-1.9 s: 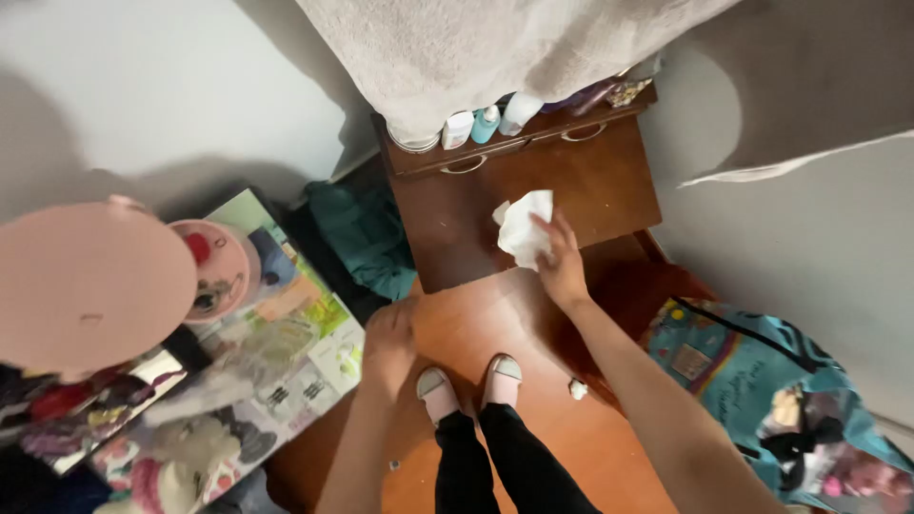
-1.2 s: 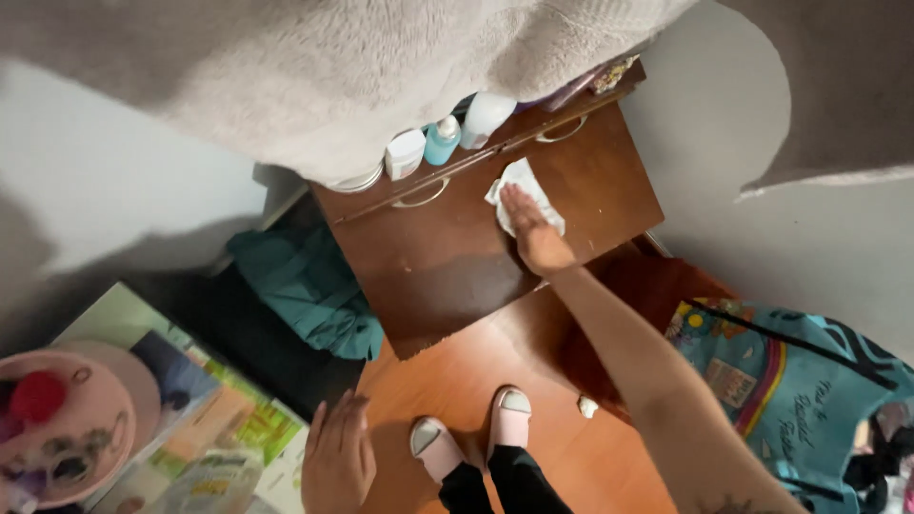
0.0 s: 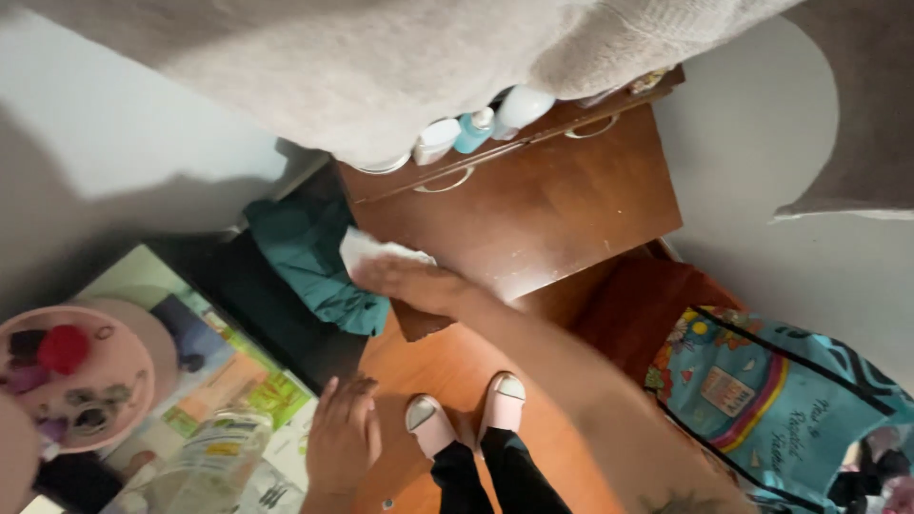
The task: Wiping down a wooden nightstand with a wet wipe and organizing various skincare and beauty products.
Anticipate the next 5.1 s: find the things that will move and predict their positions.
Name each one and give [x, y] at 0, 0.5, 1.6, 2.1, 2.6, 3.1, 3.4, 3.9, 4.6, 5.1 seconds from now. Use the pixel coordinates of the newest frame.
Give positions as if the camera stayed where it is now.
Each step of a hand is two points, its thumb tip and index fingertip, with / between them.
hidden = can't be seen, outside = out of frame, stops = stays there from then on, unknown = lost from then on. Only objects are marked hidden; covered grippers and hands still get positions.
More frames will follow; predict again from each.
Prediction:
white wet wipe: [374, 257] [651, 173] [499, 254] [683, 205] [410, 310] [376, 199] [361, 129] [381, 217] [694, 147] [480, 242]
right hand: [391, 273]/[365, 251] [643, 170]/[643, 162] [509, 275]/[489, 257] [670, 212]/[678, 198] [459, 306]/[445, 274] [346, 202]/[346, 178] [339, 151]/[332, 117] [384, 242]/[352, 229] [673, 186]/[678, 138] [480, 271]/[474, 235]

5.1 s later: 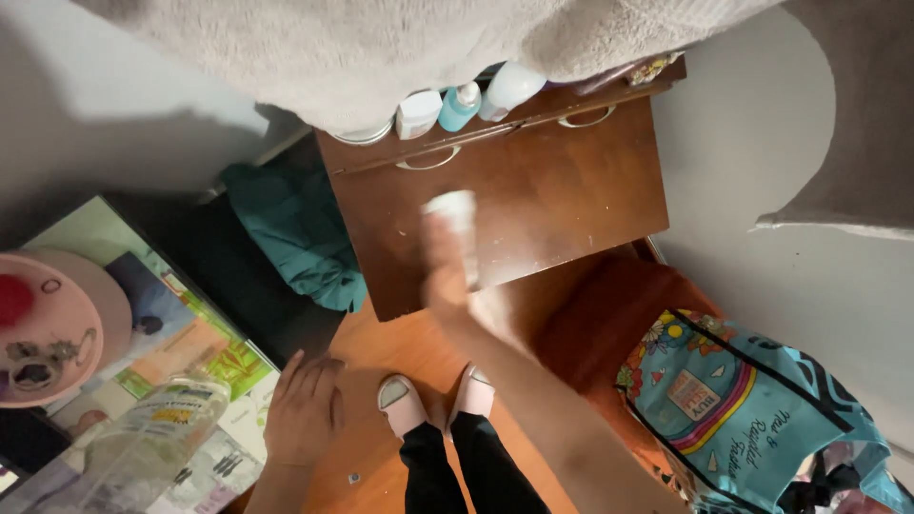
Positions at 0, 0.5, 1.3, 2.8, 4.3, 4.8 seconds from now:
white wet wipe: [454, 228] [519, 245] [501, 246] [536, 148] [500, 194] [436, 255]
right hand: [452, 258]/[448, 220] [528, 275]/[504, 253] [504, 252]/[503, 220] [544, 170]/[523, 143] [489, 221]/[493, 173] [454, 278]/[414, 262]

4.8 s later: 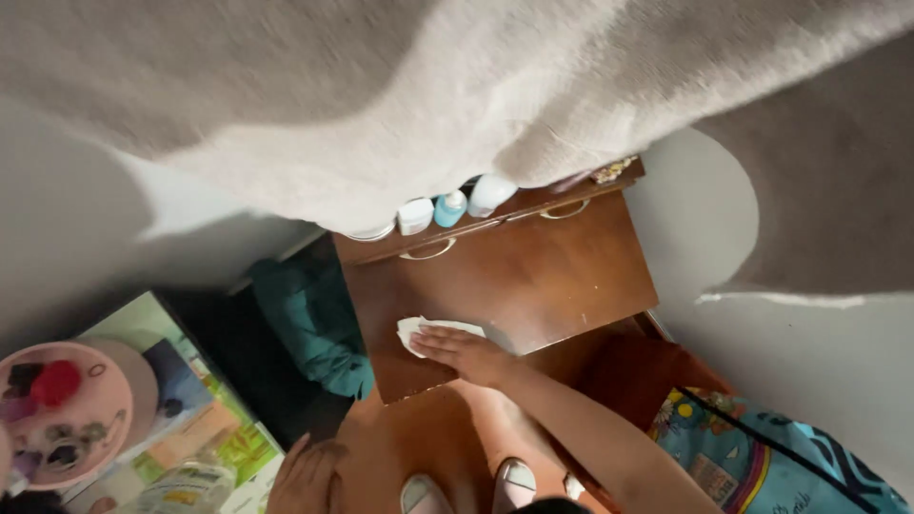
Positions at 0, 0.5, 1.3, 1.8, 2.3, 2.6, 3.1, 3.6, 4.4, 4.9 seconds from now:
white wet wipe: [436, 334] [455, 298] [449, 308] stops
silver makeup brush holder with brushes: [614, 170] [614, 170] [614, 170] [624, 164] [605, 281] [438, 350] [388, 348] [388, 338] stops
left hand: [333, 473]/[337, 450] [315, 443]/[325, 436] [455, 362]/[442, 327] [451, 362]/[442, 329] [446, 360]/[436, 329] [410, 375]/[381, 346] [363, 361]/[356, 333] stops
right hand: [454, 356]/[414, 343] [458, 336]/[435, 307] [597, 168]/[672, 136] [600, 169]/[655, 131] [577, 283]/[638, 259] [422, 360]/[471, 311] [377, 369]/[417, 317] [441, 337]/[425, 314] [518, 197]/[567, 154] [531, 202]/[563, 182]

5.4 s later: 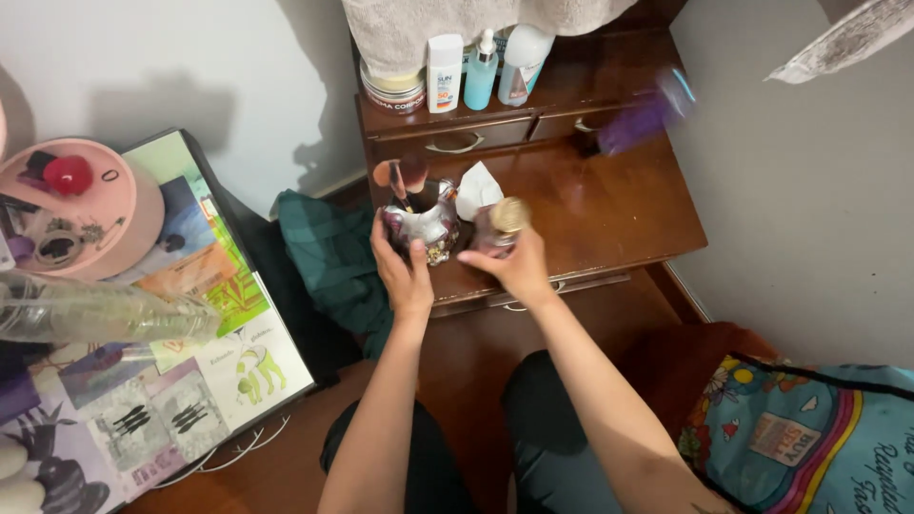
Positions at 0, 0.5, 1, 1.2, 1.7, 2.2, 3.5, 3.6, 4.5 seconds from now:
white wet wipe: [480, 194] [480, 194] [480, 194] [480, 194] [480, 194] [480, 194] [474, 203] [478, 202] [551, 82]
pink mist bottle with gold cap: [498, 228] [465, 243] [465, 243] [465, 243] [467, 244] [333, 334] [80, 427] stops
purple spray bottle with black cap: [638, 121] [638, 121] [648, 236] [561, 277] [512, 269] [401, 309] [186, 382] stops
left hand: [420, 238]/[378, 213] [430, 239]/[383, 216] [430, 242]/[372, 220] [469, 294]/[408, 272] [489, 257]/[438, 241] [365, 336]/[296, 323] [366, 347]/[335, 322] [368, 291]/[338, 267] [385, 261]/[360, 248]
right hand: [463, 259]/[485, 221] [563, 229]/[630, 187] [625, 233]/[651, 213] [556, 265]/[570, 244] [493, 275]/[512, 242] [377, 347]/[387, 275] [486, 227]/[481, 198] [485, 227]/[471, 202] [571, 108]/[542, 75]

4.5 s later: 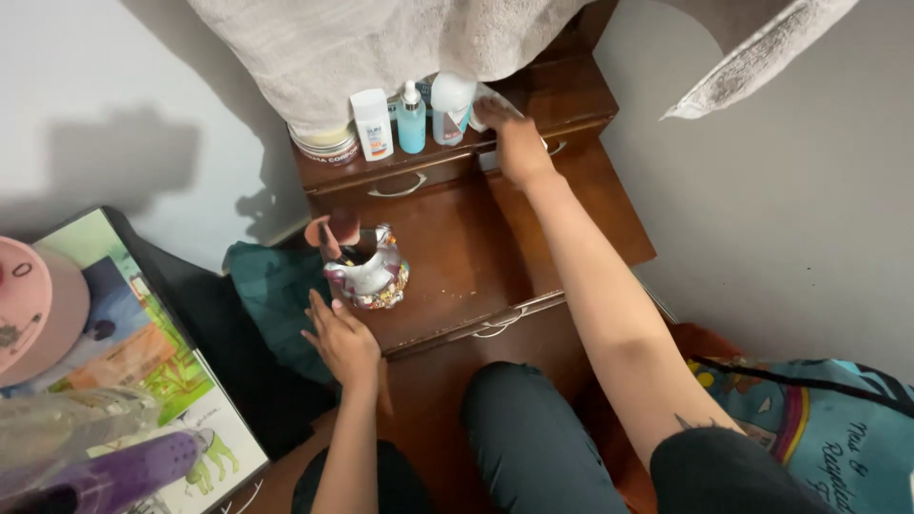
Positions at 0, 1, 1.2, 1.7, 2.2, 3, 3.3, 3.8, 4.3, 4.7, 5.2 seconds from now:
white wet wipe: [490, 109] [514, 100] [526, 86] [609, 78] [505, 115] [498, 242] [497, 246] [512, 227] [506, 93] [573, 56] [553, 66]
right hand: [510, 135]/[478, 105] [527, 108]/[512, 90] [550, 96]/[526, 79] [595, 69]/[589, 63] [524, 159]/[492, 119] [512, 230]/[513, 201] [510, 251]/[499, 234] [524, 249]/[511, 225] [531, 130]/[499, 97] [580, 101]/[560, 63] [564, 99]/[538, 68]

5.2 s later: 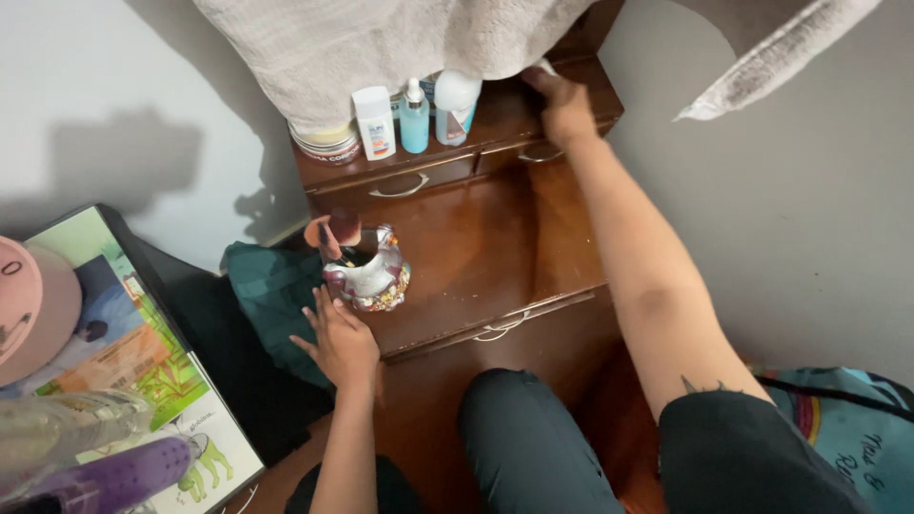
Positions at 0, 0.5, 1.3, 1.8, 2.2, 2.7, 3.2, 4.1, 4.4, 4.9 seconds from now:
white wet wipe: [543, 69] [503, 90] [446, 228] [434, 258] stops
white and teal deodorant: [456, 107] [456, 107] [456, 107] [442, 105] [439, 222] [417, 249] stops
large light blue lotion bottle: hidden hidden hidden hidden [430, 95] [430, 95] [432, 94] [516, 148] [493, 239] [456, 328]
left hand: [340, 304]/[320, 287] [341, 301]/[322, 287] [335, 301]/[320, 286] [333, 299]/[320, 286] [333, 299]/[320, 286] [333, 300]/[319, 287] [334, 300]/[322, 286] [331, 302]/[322, 288] [330, 301]/[318, 288] [397, 361]/[358, 328]
right hand: [555, 100]/[528, 71] [518, 120]/[500, 91] [480, 241]/[461, 217] [422, 126]/[469, 78] [421, 239]/[438, 207] [478, 240]/[473, 195] [429, 91]/[454, 53] [510, 167]/[520, 140] [482, 282]/[491, 253] [445, 365]/[452, 324]

